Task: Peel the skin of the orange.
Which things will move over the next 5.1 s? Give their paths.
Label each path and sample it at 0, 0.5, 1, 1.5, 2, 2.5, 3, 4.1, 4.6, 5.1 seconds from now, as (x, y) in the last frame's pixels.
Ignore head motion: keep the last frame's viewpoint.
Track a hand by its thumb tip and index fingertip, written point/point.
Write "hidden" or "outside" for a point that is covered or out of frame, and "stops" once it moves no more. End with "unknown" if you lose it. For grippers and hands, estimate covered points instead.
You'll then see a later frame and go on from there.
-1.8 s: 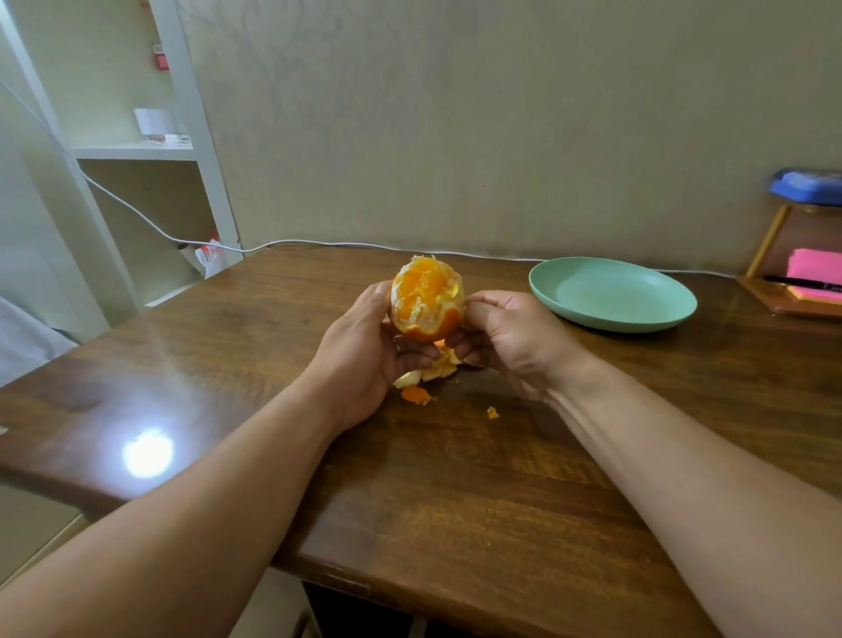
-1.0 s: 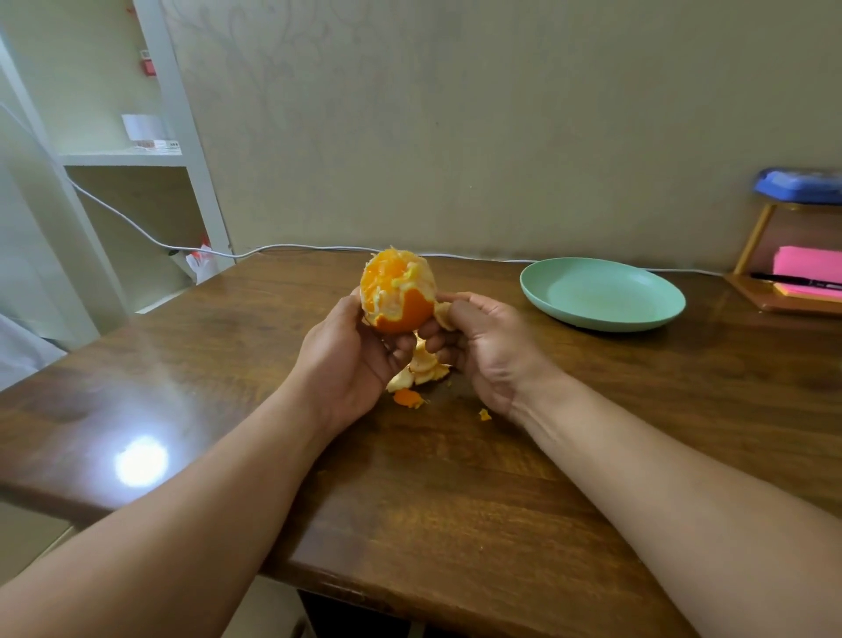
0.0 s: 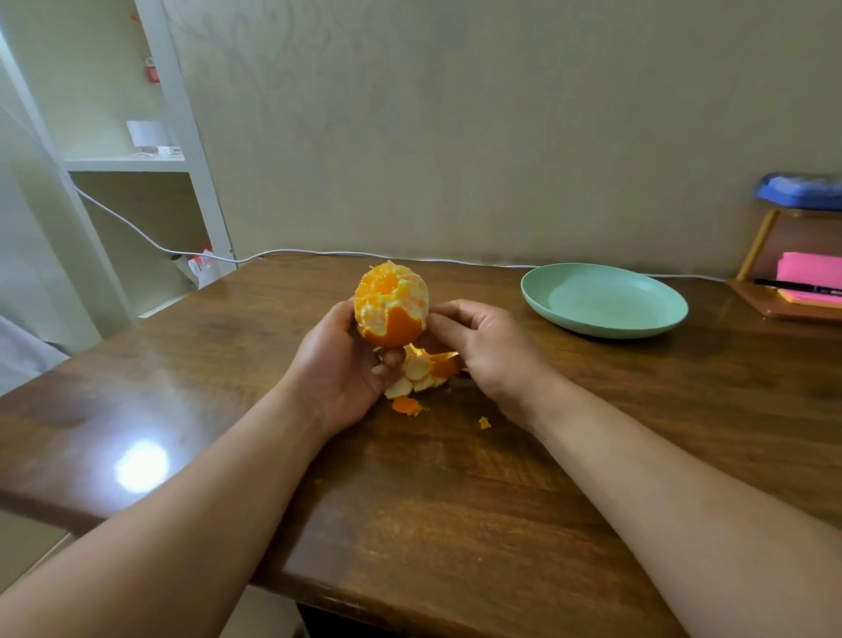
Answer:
orange: (391, 304) (397, 314) (403, 314) (400, 311) (395, 309) (356, 311) (377, 308) (395, 305) (397, 309) (400, 311)
left hand: (371, 309)/(405, 314) (368, 296)/(388, 320) (360, 272)/(396, 311) (366, 282)/(398, 319) (362, 285)/(401, 325) (355, 310)/(392, 323) (333, 289)/(382, 299) (361, 283)/(409, 306) (362, 282)/(399, 301) (365, 280)/(402, 306)
right hand: (429, 314)/(418, 318) (415, 337)/(411, 345) (419, 342)/(393, 358) (416, 342)/(402, 348) (414, 342)/(400, 351) (407, 340)/(396, 331) (412, 309)/(413, 296) (430, 305)/(434, 305) (424, 314)/(429, 321) (428, 329)/(422, 337)

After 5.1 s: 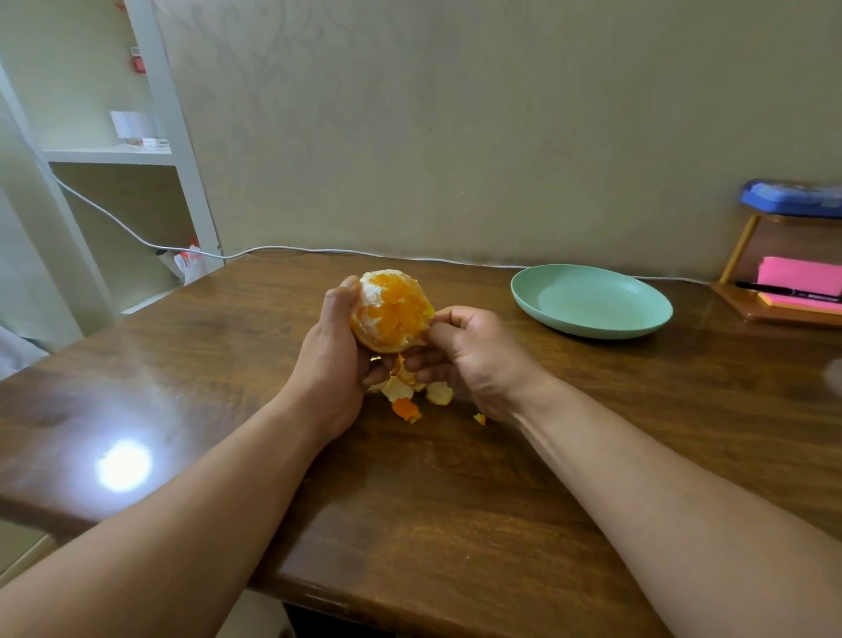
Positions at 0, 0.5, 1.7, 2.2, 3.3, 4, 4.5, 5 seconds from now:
orange: (391, 310) (371, 301) (367, 313) (383, 320) (378, 315) (352, 304) (382, 296) (391, 298)
left hand: (356, 279)/(392, 305) (343, 287)/(392, 308) (353, 298)/(397, 320) (354, 294)/(405, 330) (349, 289)/(399, 325) (343, 297)/(385, 307) (353, 287)/(402, 299) (355, 293)/(404, 300)
right hand: (419, 329)/(412, 336) (421, 330)/(412, 336) (392, 330)/(401, 342) (407, 330)/(397, 346) (406, 332)/(404, 356) (416, 329)/(415, 348) (404, 317)/(401, 332) (419, 311)/(413, 318)

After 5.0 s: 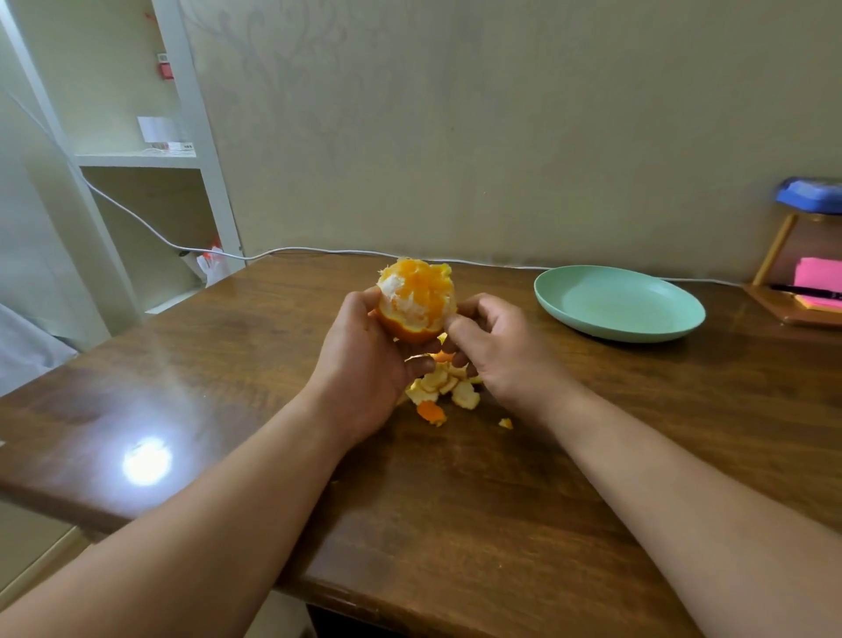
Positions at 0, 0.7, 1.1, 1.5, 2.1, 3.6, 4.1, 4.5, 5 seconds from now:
orange: (416, 300) (417, 292) (424, 296) (418, 295) (388, 294) (425, 296) (434, 309) (431, 309) (426, 304)
left hand: (381, 294)/(429, 301) (377, 291)/(426, 296) (381, 293)/(428, 298) (372, 286)/(414, 295) (371, 305)/(413, 302) (453, 315)/(432, 292) (466, 337)/(427, 291) (461, 330)/(427, 296) (441, 301)/(434, 303)
right hand: (445, 313)/(440, 319) (443, 312)/(435, 309) (450, 317)/(441, 318) (437, 321)/(434, 328) (437, 320)/(438, 318) (465, 306)/(442, 303) (464, 334)/(441, 331) (460, 326)/(439, 354) (472, 322)/(447, 341)

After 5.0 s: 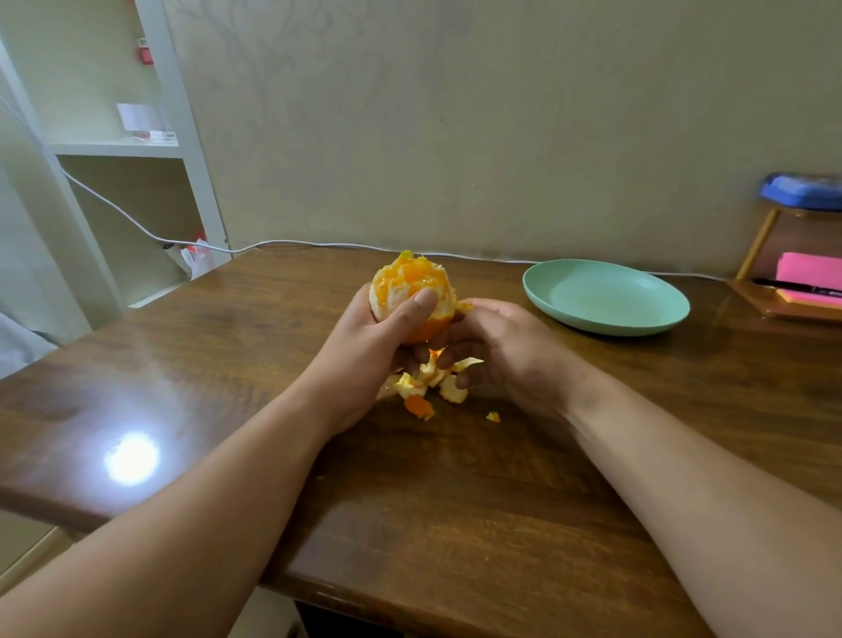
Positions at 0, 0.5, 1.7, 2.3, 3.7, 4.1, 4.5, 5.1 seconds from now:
orange: (413, 297) (419, 313) (410, 299) (396, 291) (407, 296) (413, 297) (408, 297) (396, 290)
left hand: (429, 294)/(422, 296) (436, 310)/(437, 322) (445, 310)/(414, 298) (409, 290)/(423, 298) (429, 304)/(421, 291) (448, 314)/(406, 283) (440, 315)/(407, 283) (419, 292)/(427, 301)
right hand: (460, 315)/(435, 334) (453, 316)/(437, 342) (440, 314)/(441, 319) (448, 307)/(434, 322) (441, 316)/(431, 320) (447, 309)/(449, 315) (432, 325)/(422, 337) (441, 326)/(429, 326)

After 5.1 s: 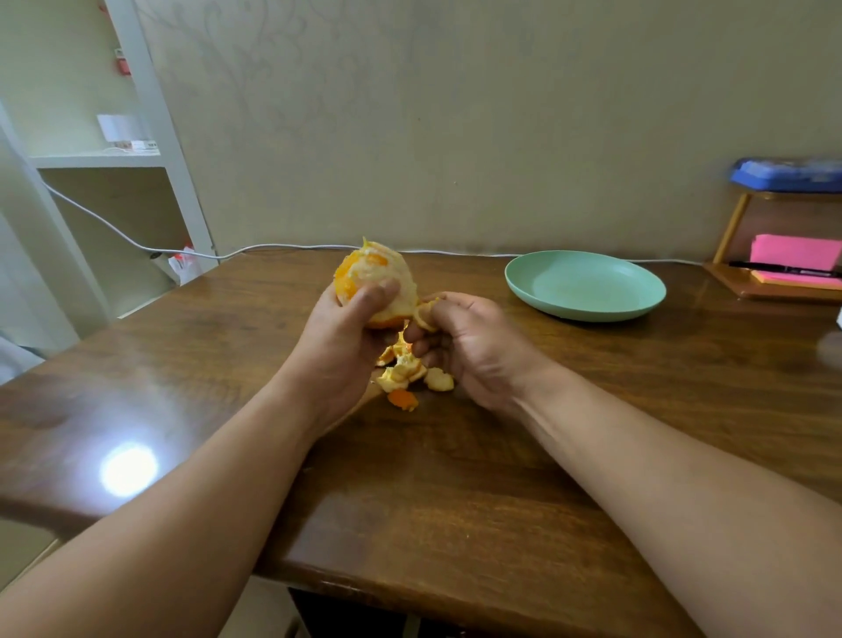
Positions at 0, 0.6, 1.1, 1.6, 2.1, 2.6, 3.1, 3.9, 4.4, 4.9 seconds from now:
orange: (375, 285) (387, 291) (398, 279) (394, 284) (401, 288) (399, 289) (400, 291) (386, 291) (371, 291) (383, 291)
left hand: (397, 286)/(406, 295) (380, 288)/(410, 293) (391, 286)/(399, 288) (416, 298)/(391, 282) (412, 291)/(413, 291) (424, 304)/(406, 284) (427, 300)/(407, 288) (419, 288)/(405, 301) (380, 266)/(401, 292) (413, 288)/(403, 302)
right hand: (422, 319)/(410, 319) (403, 312)/(421, 300) (418, 289)/(428, 290) (419, 294)/(418, 290) (436, 286)/(418, 299) (419, 305)/(417, 288) (414, 297)/(418, 290) (412, 295)/(411, 296) (427, 293)/(410, 292) (415, 296)/(408, 298)

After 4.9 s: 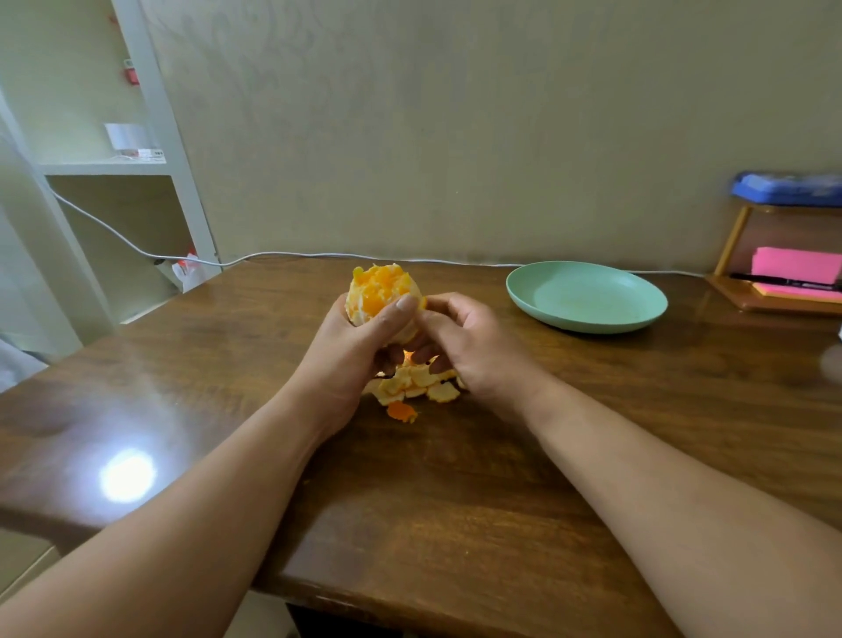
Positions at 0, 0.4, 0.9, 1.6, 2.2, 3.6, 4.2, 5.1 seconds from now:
orange: (384, 303) (392, 306) (391, 300) (364, 296) (381, 302) (382, 301) (395, 307) (390, 304)
left hand: (414, 300)/(404, 313) (425, 305)/(403, 299) (421, 304)/(398, 300) (341, 272)/(391, 296) (376, 280)/(408, 299) (379, 293)/(404, 300) (414, 309)/(396, 294) (426, 315)/(372, 275)
right hand: (416, 307)/(410, 309) (413, 310)/(411, 310) (415, 304)/(412, 302) (423, 303)/(417, 295) (393, 313)/(405, 310) (430, 294)/(415, 319) (413, 316)/(417, 323) (425, 311)/(421, 331)

